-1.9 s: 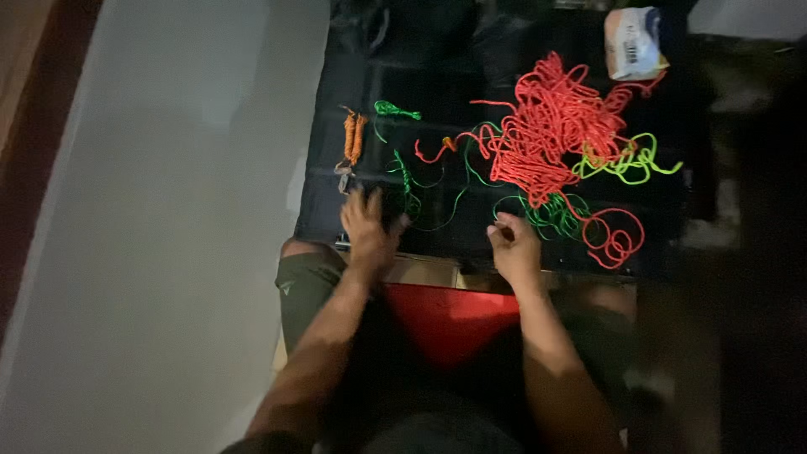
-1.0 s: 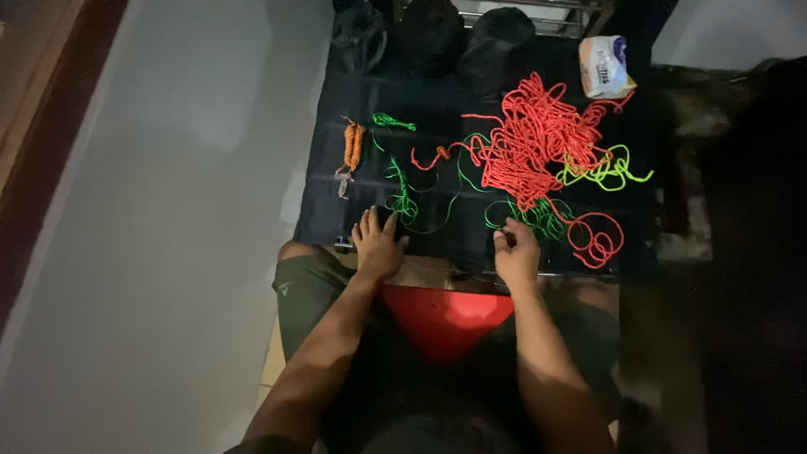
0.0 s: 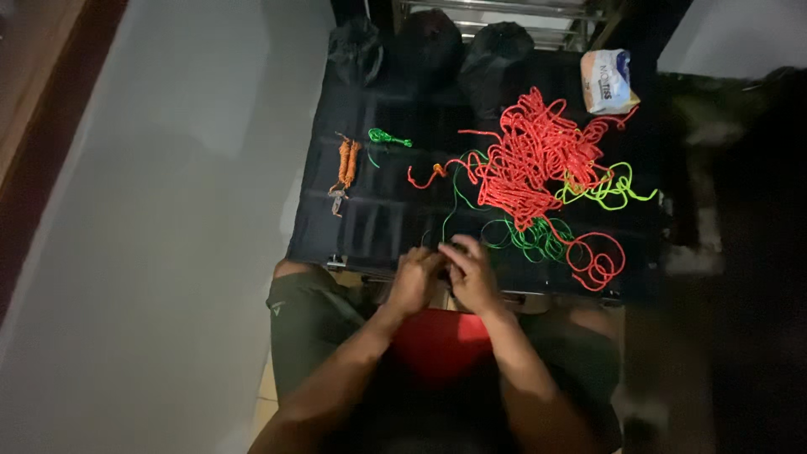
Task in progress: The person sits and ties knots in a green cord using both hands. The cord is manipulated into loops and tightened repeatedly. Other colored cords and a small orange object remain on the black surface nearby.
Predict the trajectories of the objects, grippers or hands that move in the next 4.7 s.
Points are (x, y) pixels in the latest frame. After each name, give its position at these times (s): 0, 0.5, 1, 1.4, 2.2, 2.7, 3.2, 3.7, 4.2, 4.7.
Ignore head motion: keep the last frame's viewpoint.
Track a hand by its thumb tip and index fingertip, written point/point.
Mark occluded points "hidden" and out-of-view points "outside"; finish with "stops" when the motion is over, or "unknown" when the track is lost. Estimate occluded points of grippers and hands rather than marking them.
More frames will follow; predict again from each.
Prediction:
thin green cord: (436, 256) (445, 253) (455, 262) (431, 250) (414, 241) (413, 232) (411, 237) (421, 253) (422, 233) (415, 238)
left hand: (441, 266)/(446, 264) (420, 250)/(427, 231) (446, 255)/(451, 247) (428, 243)/(428, 234) (397, 229)/(401, 222) (395, 229)/(396, 219) (405, 233)/(402, 219) (409, 236)/(411, 227) (404, 230)/(398, 220) (396, 229)/(390, 219)
right hand: (453, 265)/(440, 246) (472, 246)/(474, 243) (465, 255)/(466, 255) (470, 252)/(474, 253) (530, 240)/(522, 246) (612, 222)/(610, 228) (588, 225)/(583, 237) (449, 250)/(446, 246) (533, 232)/(532, 239) (575, 227)/(574, 232)

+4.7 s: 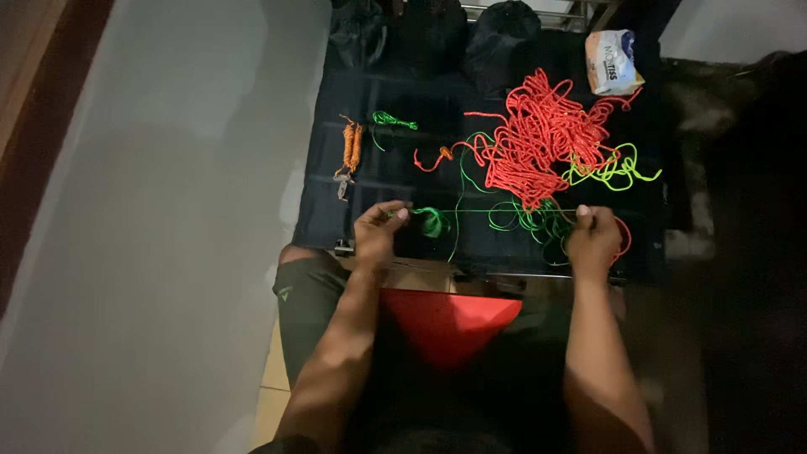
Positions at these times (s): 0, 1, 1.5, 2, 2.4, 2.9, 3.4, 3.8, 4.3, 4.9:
thin green cord: (434, 218) (439, 231) (457, 233) (458, 237) (455, 229) (485, 217) (493, 219) (473, 204) (452, 218) (448, 219)
left hand: (408, 212)/(402, 202) (458, 238)/(453, 227) (452, 245)/(460, 217) (447, 244)/(453, 226) (425, 224)/(427, 204) (434, 226)/(435, 220) (429, 228)/(432, 233) (406, 208)/(410, 216) (437, 211)/(442, 221) (483, 229)/(478, 197)
right hand: (585, 209)/(584, 215) (456, 240)/(454, 231) (479, 234)/(475, 234) (486, 235)/(483, 217) (502, 251)/(495, 242) (562, 208)/(560, 207) (631, 192)/(628, 193) (742, 179)/(739, 177) (464, 234)/(470, 195) (468, 233)/(466, 231)

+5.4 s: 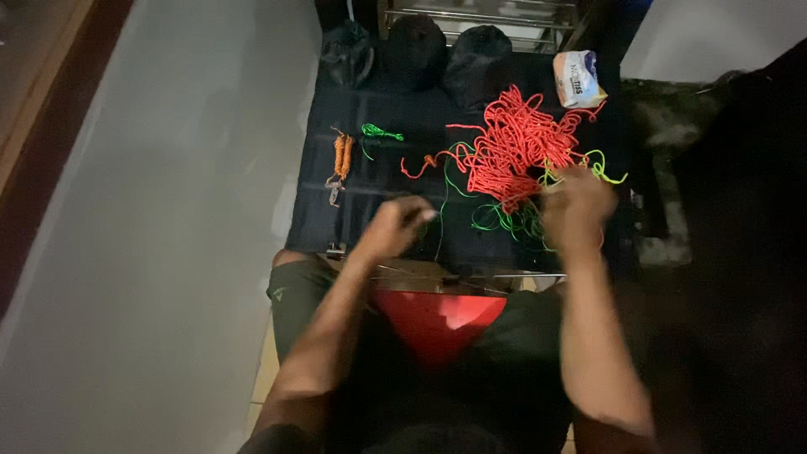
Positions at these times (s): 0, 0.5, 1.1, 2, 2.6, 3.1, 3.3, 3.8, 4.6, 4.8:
thin green cord: (473, 209) (440, 206) (460, 216) (490, 221) (443, 245) (437, 230) (445, 220) (437, 223) (430, 242) (433, 238)
left hand: (433, 214)/(434, 218) (415, 212)/(415, 211) (445, 216)/(444, 219) (471, 210)/(466, 226) (414, 199)/(420, 229) (397, 211)/(397, 211) (407, 198)/(406, 198) (383, 189)/(396, 196) (364, 197)/(379, 206) (365, 198)/(382, 208)
right hand: (557, 183)/(562, 175) (558, 194)/(556, 191) (479, 213)/(479, 208) (524, 215)/(521, 215) (445, 256)/(444, 249) (469, 239)/(466, 239) (480, 227)/(481, 224) (460, 240)/(459, 239) (450, 250)/(445, 244) (458, 243)/(457, 240)

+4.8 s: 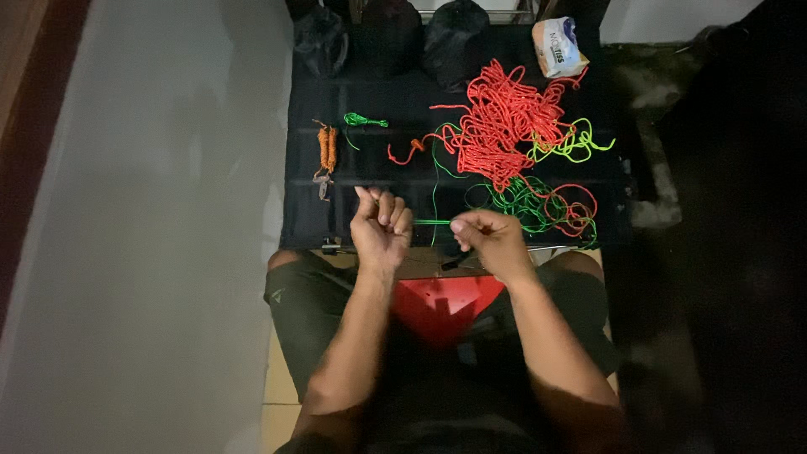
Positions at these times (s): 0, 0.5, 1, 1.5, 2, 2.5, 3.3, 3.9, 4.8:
thin green cord: (430, 222) (422, 217) (471, 221) (467, 209) (458, 209) (457, 212) (452, 214) (442, 220) (466, 240)
left hand: (357, 188)/(375, 196) (365, 192)/(384, 202) (467, 225)/(473, 210) (455, 212)/(460, 221) (456, 212)/(459, 216) (465, 217)/(468, 223) (459, 212)/(464, 215) (427, 202)/(435, 207) (474, 246)/(482, 219)
right hand: (455, 224)/(454, 221) (462, 225)/(459, 224) (466, 221)/(465, 224) (482, 213)/(479, 199) (461, 219)/(460, 211) (466, 223)/(455, 211) (458, 233)/(453, 208) (455, 238)/(448, 230) (474, 245)/(472, 254)

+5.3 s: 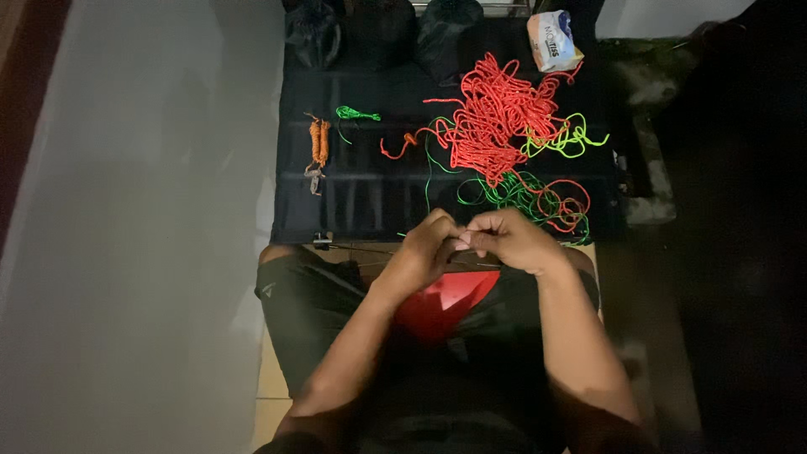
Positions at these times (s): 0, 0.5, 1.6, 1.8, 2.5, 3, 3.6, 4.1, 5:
thin green cord: (460, 235) (464, 227) (456, 218) (458, 217) (449, 210) (436, 221) (460, 242) (464, 235) (463, 213)
left hand: (464, 244)/(460, 242) (453, 228)/(456, 229) (459, 217)/(461, 218) (465, 224)/(467, 228) (451, 219)/(455, 226) (420, 201)/(427, 213) (406, 203)/(396, 179) (468, 243)/(469, 237) (461, 217)/(465, 220)
right hand: (463, 240)/(467, 249) (477, 229)/(472, 222) (462, 223)/(459, 217) (460, 227)/(461, 219) (445, 233)/(455, 205) (455, 234)/(449, 228) (467, 231)/(464, 238) (467, 238)/(473, 249) (460, 227)/(466, 217)

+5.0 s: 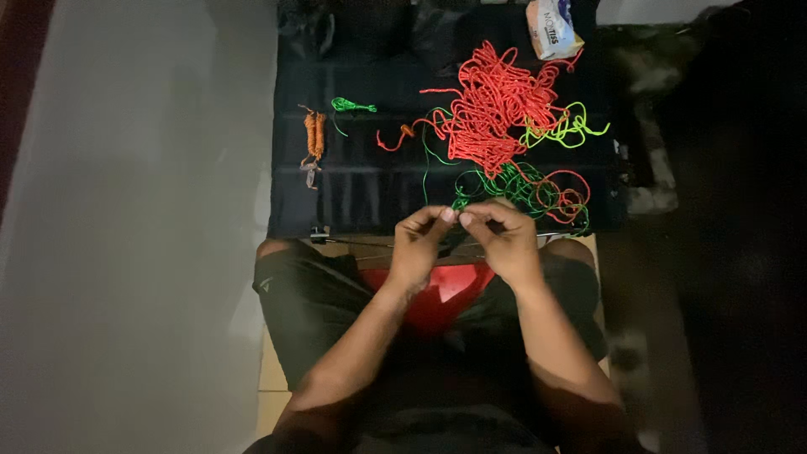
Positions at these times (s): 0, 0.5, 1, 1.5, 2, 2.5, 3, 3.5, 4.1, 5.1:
thin green cord: (459, 207) (464, 216) (467, 218) (470, 211) (481, 179) (426, 146) (420, 150) (470, 188) (475, 196) (483, 205)
left hand: (457, 211)/(461, 214) (461, 225)/(462, 222) (461, 222)/(472, 216) (476, 201)/(481, 222) (475, 182)/(484, 199) (426, 150)/(442, 155) (417, 158)/(430, 163) (461, 198)/(476, 209) (465, 206)/(474, 221) (477, 213)/(488, 229)
right hand: (456, 222)/(462, 211) (460, 230)/(474, 182) (468, 220)/(470, 212) (482, 191)/(482, 189) (491, 171)/(492, 165) (454, 222)/(450, 204) (474, 248)/(466, 242) (488, 187)/(481, 181) (494, 185)/(488, 183) (491, 197)/(489, 192)

